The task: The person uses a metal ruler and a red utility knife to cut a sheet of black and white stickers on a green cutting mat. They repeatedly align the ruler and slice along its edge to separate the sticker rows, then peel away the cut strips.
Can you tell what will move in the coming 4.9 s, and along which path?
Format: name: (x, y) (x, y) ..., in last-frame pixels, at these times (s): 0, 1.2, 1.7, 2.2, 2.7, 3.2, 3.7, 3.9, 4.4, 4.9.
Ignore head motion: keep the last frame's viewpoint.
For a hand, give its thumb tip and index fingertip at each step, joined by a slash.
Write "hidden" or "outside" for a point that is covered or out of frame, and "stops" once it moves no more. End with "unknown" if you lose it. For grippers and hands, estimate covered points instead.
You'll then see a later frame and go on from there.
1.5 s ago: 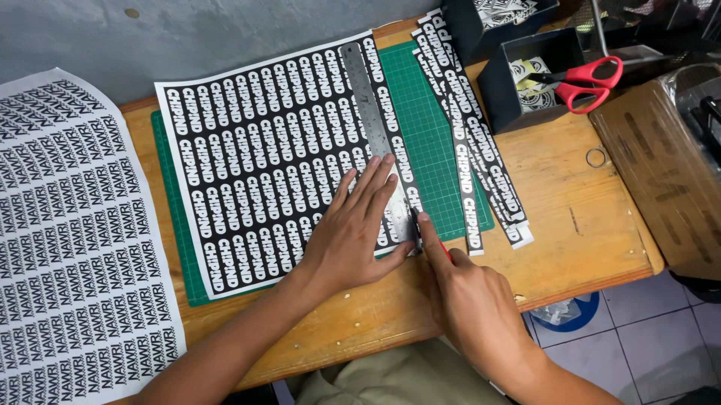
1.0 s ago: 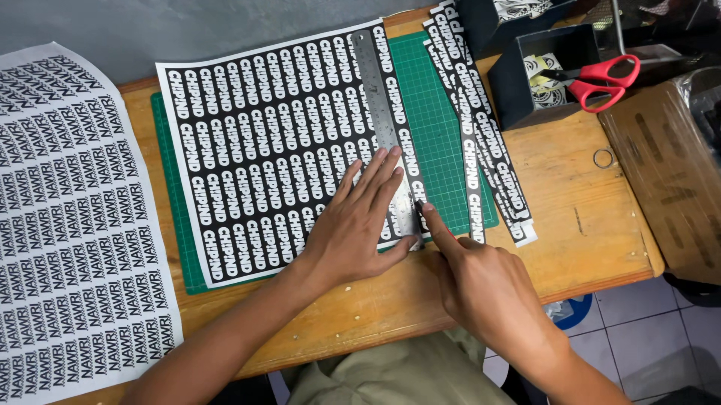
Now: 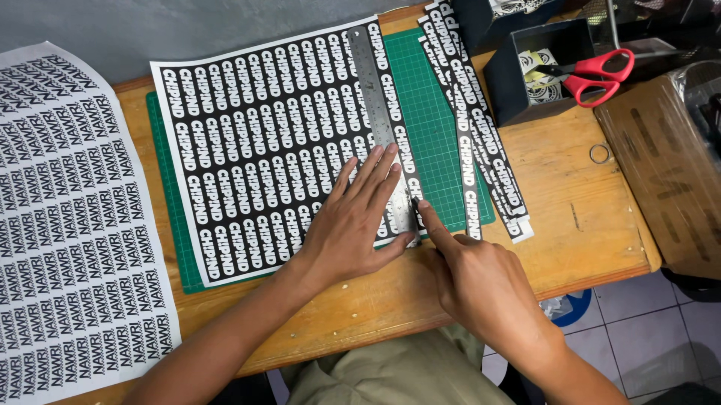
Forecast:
metal ruler: (382, 135) (379, 134) (367, 138) stops
red utility knife: (433, 236) (440, 290) (443, 130) (436, 132) (428, 133) stops
left hand: (415, 232)/(403, 164) (414, 233)/(400, 167) (401, 236)/(383, 170) (361, 119)/(352, 73) (362, 127)/(352, 64) (358, 124)/(347, 66) (360, 122)/(358, 69) stops
right hand: (433, 256)/(423, 203) (463, 294)/(434, 234) (448, 140)/(462, 114) (408, 90)/(414, 64) (380, 76)/(387, 59) (386, 69)/(389, 70) (381, 70)/(388, 73) (377, 66)/(388, 72) (382, 82)/(393, 85) (385, 92)/(393, 95)

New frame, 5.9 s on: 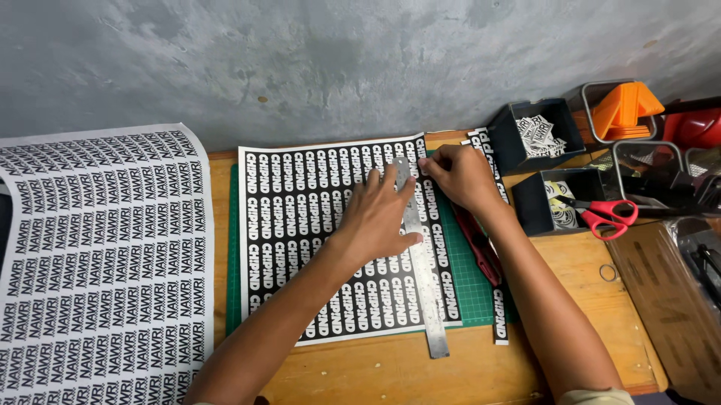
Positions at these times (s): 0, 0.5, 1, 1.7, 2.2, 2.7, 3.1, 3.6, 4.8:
metal ruler: (418, 252) (424, 278) (425, 277) (425, 278) (425, 279) (424, 263) stops
narrow CHPND sticker strip: (435, 226) (439, 242) (440, 241) (439, 242) (439, 242) (434, 231) (437, 232) (448, 233) (512, 234)
left hand: (420, 237)/(412, 179) (431, 265)/(417, 183) (430, 266)/(418, 182) (430, 266)/(418, 183) (432, 267)/(417, 184) (430, 250)/(411, 176) (430, 300)/(409, 196) (433, 312)/(413, 205) (429, 301)/(420, 206)
right hand: (424, 162)/(429, 168) (426, 159)/(431, 168) (429, 157)/(433, 167) (429, 148)/(433, 157) (430, 151)/(434, 170) (438, 239)/(444, 238) (444, 278)/(452, 278) (459, 304)/(460, 304) (503, 270)/(527, 257)

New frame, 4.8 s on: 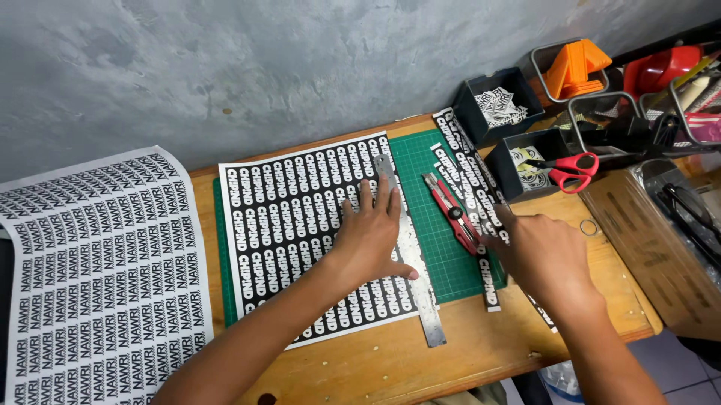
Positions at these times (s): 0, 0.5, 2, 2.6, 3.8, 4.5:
metal ruler: (408, 245) (414, 247) (393, 222) stops
red utility knife: (453, 213) (446, 206) (416, 209) (415, 211) (412, 216) (412, 217)
narrow CHPND sticker strip: (487, 202) (465, 189) stops
left hand: (418, 280)/(396, 190) (421, 269)/(401, 197) (397, 218)/(379, 163) (395, 216)/(379, 158) (398, 222)/(382, 164) (398, 222)/(384, 165)
right hand: (483, 239)/(505, 222) (437, 224)/(456, 197) (412, 230)/(408, 197) (408, 231)/(402, 196) (406, 238)/(398, 203) (407, 241)/(399, 204)

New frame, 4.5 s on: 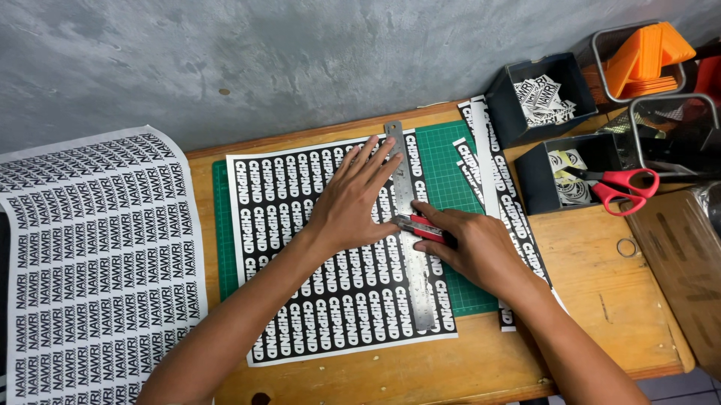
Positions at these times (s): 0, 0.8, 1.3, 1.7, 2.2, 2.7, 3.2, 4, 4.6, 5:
left hand: (411, 223)/(401, 157) (421, 235)/(402, 157) (423, 234)/(403, 155) (422, 235)/(403, 156) stops

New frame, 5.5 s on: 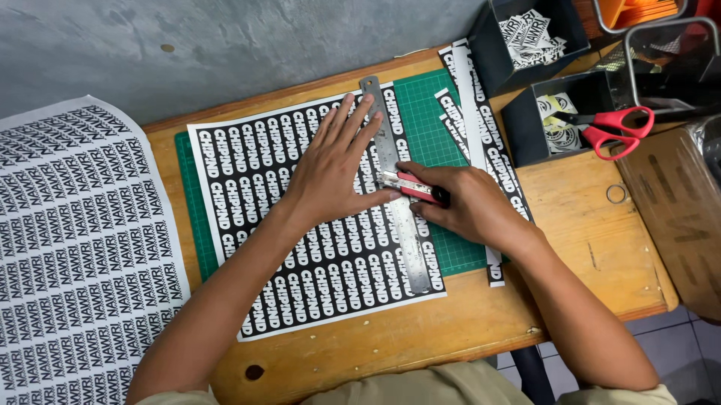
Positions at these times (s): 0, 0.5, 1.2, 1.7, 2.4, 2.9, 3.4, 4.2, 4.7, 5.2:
red utility knife: (415, 188) (413, 189) (413, 188) (413, 186) (427, 158) (430, 152) (430, 154) (423, 164) (433, 142) (412, 116)
right hand: (415, 211)/(401, 165) (416, 211)/(402, 164) (417, 212)/(404, 165) (416, 211)/(403, 162) (416, 176)/(417, 134) (420, 173)/(425, 137) (419, 177)/(426, 135) (408, 198)/(421, 132) (426, 168)/(430, 132) (413, 135)/(413, 90)

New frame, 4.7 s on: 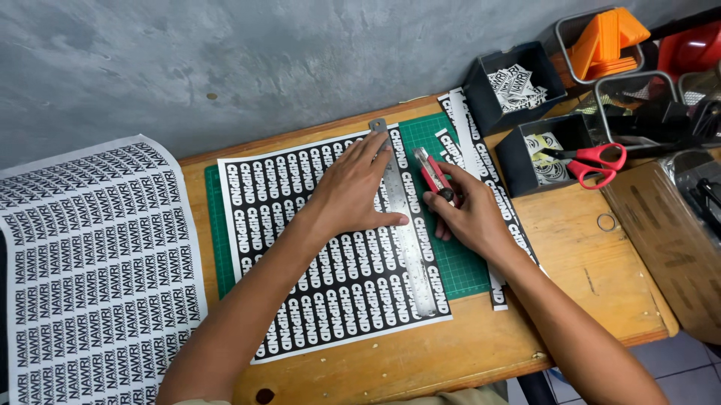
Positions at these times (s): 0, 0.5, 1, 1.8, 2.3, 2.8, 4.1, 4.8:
red utility knife: (435, 175) (416, 153) (407, 146) (405, 151) (402, 159) (408, 179) (424, 240) (426, 251)
left hand: (408, 224)/(390, 152) (408, 225)/(389, 151) (407, 228)/(388, 154) (407, 225)/(389, 153) (410, 226)/(388, 157) (411, 225)/(389, 152) (400, 209)/(397, 190) (407, 246)/(393, 208)
right hand: (429, 199)/(432, 167) (417, 170)/(416, 131) (407, 159)/(401, 123) (410, 160)/(399, 131) (411, 171)/(399, 137) (417, 189)/(404, 153) (434, 249)/(419, 207) (439, 267)/(423, 221)

